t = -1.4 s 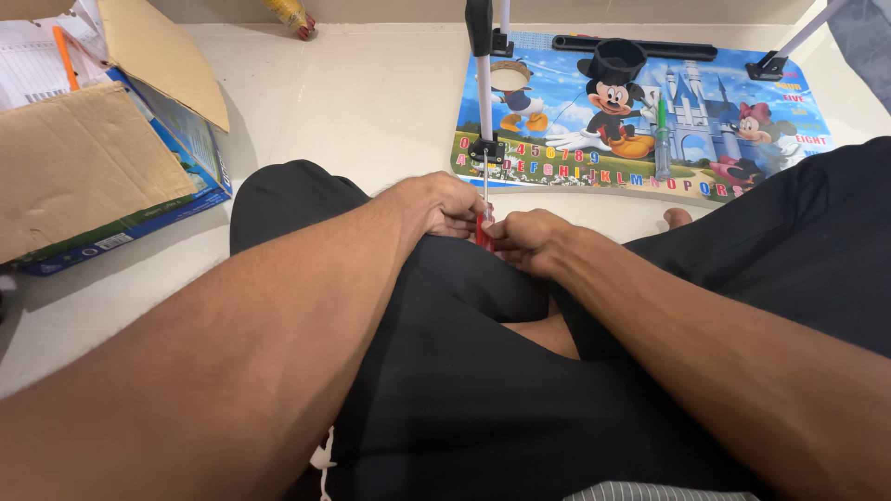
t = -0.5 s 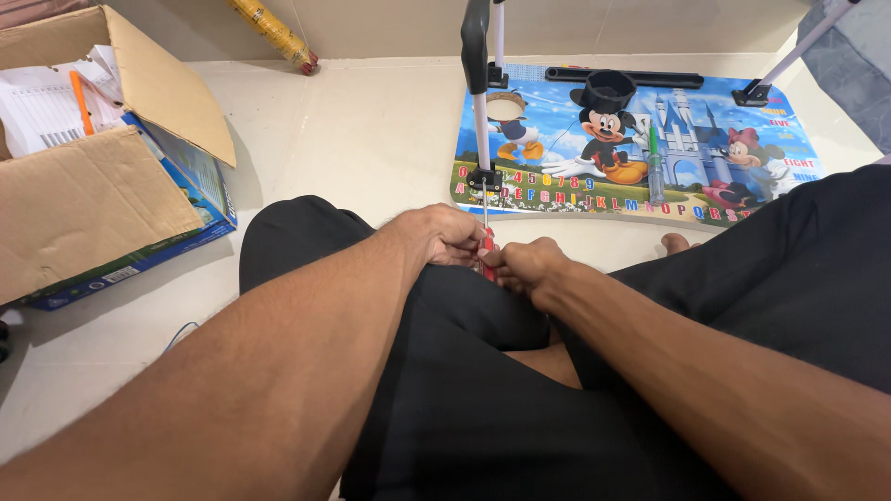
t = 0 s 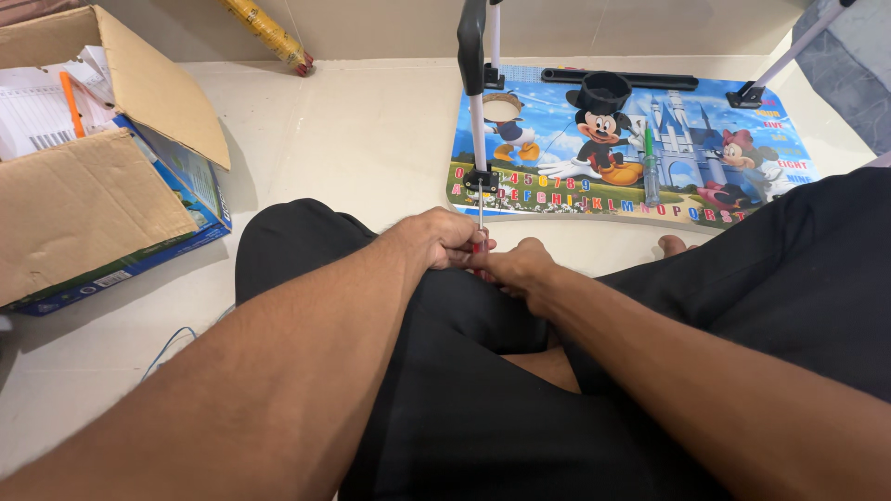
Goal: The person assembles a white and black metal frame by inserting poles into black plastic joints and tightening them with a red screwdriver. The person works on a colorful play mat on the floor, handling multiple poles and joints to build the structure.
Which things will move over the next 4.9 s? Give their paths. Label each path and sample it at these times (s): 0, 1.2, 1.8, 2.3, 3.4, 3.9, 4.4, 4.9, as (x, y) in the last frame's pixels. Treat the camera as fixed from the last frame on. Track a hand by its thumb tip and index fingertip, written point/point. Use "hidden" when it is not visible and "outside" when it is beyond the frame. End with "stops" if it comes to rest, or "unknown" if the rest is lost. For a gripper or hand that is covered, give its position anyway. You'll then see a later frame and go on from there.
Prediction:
red-handled screwdriver: (480, 239) (479, 245) (481, 244) (477, 244) (479, 242) (475, 244) (478, 240) (533, 214)
left hand: (482, 232)/(486, 237) (487, 230)/(491, 238) (489, 226)/(491, 235) (490, 232)/(479, 236) (491, 227)/(479, 226) (484, 224)/(482, 224) (490, 228)/(480, 225) (528, 204)/(519, 193)
right hand: (465, 263)/(492, 275) (479, 253)/(479, 267) (477, 250)/(476, 261) (469, 253)/(478, 270) (474, 257)/(484, 268) (478, 250)/(477, 264) (474, 260)/(484, 267) (533, 217)/(540, 219)

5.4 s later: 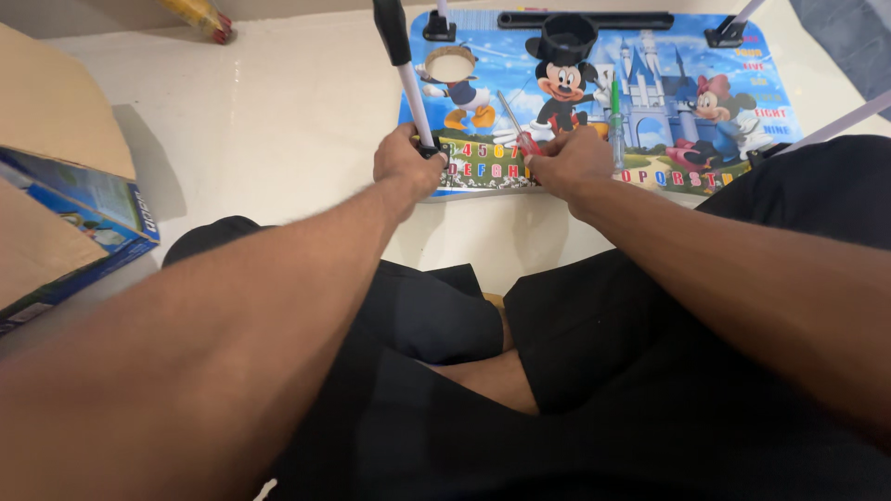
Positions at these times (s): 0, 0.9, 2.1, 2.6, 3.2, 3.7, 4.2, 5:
red-handled screwdriver: (523, 138) (523, 145) hidden (504, 136) stops
Mickey Mouse folding table with white and black legs: (592, 102) (601, 104) (586, 125) stops
green and clear tester screwdriver: (615, 117) (615, 117) (615, 117) (615, 117) (615, 117) (652, 163) (620, 150) (620, 150)
small metal screw: hidden hidden hidden hidden hidden hidden (633, 71) (578, 79)
left hand: (443, 158)/(426, 134) (441, 189)/(427, 165) (622, 101)/(622, 90) (662, 120)/(633, 98) (647, 126)/(622, 110) (643, 117)/(624, 109) (627, 81)/(621, 77) (576, 81)/(578, 97)
right hand: (530, 164)/(541, 162) (532, 180)/(545, 172) (650, 89)/(661, 93) (683, 112)/(691, 102) (642, 125)/(652, 122) (636, 118)/(649, 117) (651, 70)/(646, 64) (597, 88)/(584, 72)

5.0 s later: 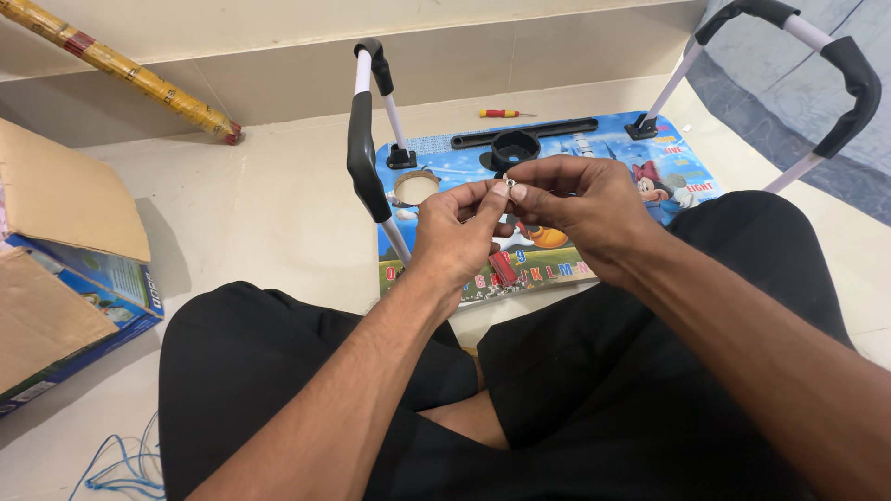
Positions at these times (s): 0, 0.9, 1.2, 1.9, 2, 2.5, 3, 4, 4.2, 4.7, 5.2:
small metal screw: (508, 184) (463, 209) (437, 239) (419, 260) (418, 261) hidden hidden hidden hidden hidden hidden
left hand: (504, 187)/(513, 194) (437, 256)/(423, 249) (419, 289)/(401, 263) (417, 281)/(411, 264) (418, 282)/(408, 264) (417, 285)/(408, 259) (418, 286)/(408, 264) (417, 282)/(409, 262) stops
right hand: (521, 190)/(513, 177) (469, 206)/(466, 212) (442, 235)/(442, 240) (418, 258)/(416, 262) (421, 261)/(418, 265) (419, 267)/(423, 274) (426, 269)/(424, 272) stops

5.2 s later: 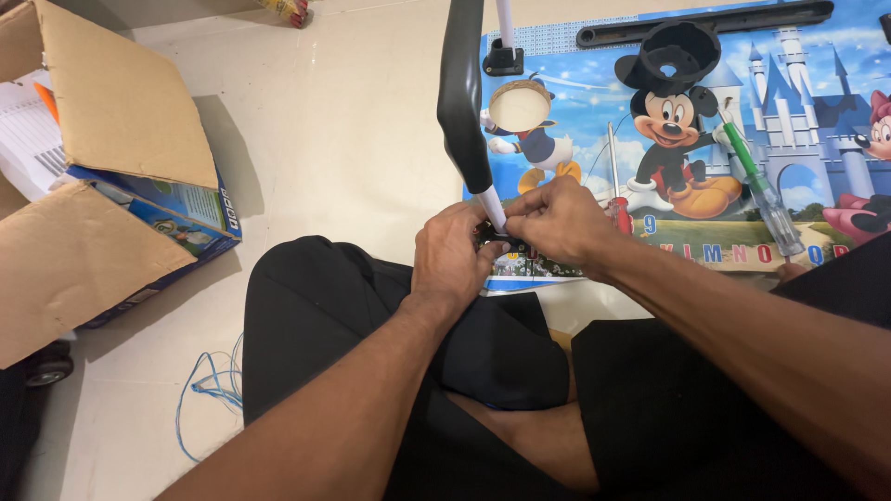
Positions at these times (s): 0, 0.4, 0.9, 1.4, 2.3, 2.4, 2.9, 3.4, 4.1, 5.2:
red-handled screwdriver: (617, 198) (617, 198) (617, 198) (617, 198) (532, 340) (522, 361) (510, 409) (514, 390) (529, 359) (516, 317)
left hand: (500, 249)/(497, 220) (499, 249)/(483, 213) (500, 246)/(483, 216) (499, 247)/(491, 209) (503, 237)/(501, 197) (503, 235)/(506, 192) (506, 236)/(513, 191) (506, 231)/(511, 187) (507, 205)/(507, 176) (516, 187)/(524, 157)
right hand: (511, 226)/(506, 221) (511, 213)/(506, 217) (505, 217)/(499, 216) (509, 211)/(509, 209) (524, 323)/(553, 302) (514, 333)/(545, 310) (505, 367)/(528, 347) (504, 356)/(537, 340) (530, 319)/(549, 332) (518, 280)/(515, 297)

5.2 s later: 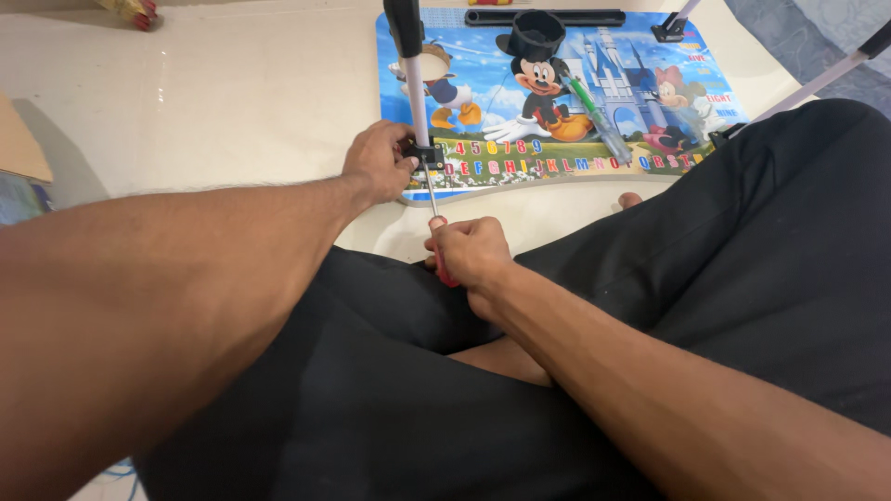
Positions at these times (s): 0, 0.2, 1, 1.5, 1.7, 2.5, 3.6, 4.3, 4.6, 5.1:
left hand: (413, 163)/(417, 139) (411, 163)/(416, 139) (411, 163)/(416, 141) (411, 164)/(414, 141) (411, 164)/(414, 141) (413, 166)/(415, 142) (413, 170)/(416, 143) (414, 176)/(412, 152) stops
right hand: (430, 218)/(428, 243) (437, 226)/(453, 237) (444, 221)/(442, 243) (443, 210)/(434, 226) (439, 220)/(433, 235) (437, 213)/(438, 234) (446, 210)/(436, 239) (438, 214)/(424, 242) (427, 223)/(437, 250) (442, 215)/(427, 246)

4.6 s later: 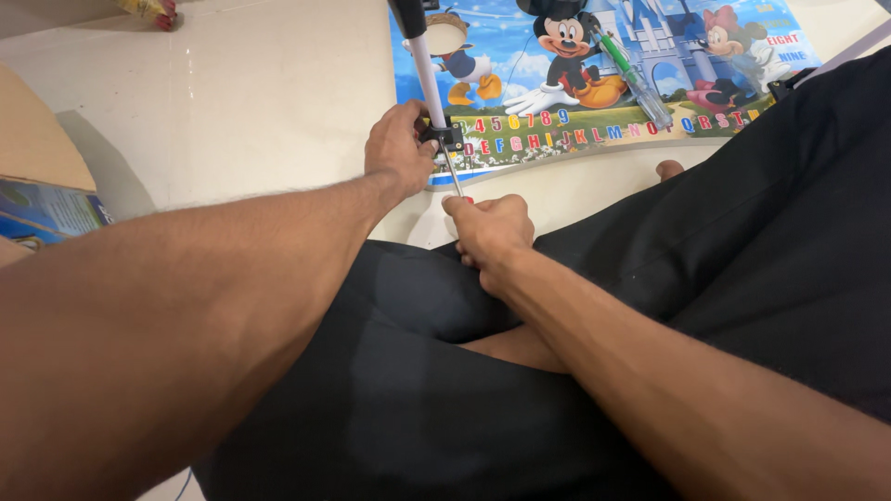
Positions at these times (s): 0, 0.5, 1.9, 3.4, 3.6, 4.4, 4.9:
red-handled screwdriver: (462, 200) (460, 211) (460, 194) (474, 106) (473, 106) (488, 89) (463, 82)
right hand: (449, 198)/(461, 226) (465, 187)/(451, 221) (452, 194)/(454, 225) (480, 105)/(501, 109) (480, 103)/(500, 102) (479, 105)/(495, 93) (463, 94)/(471, 87)

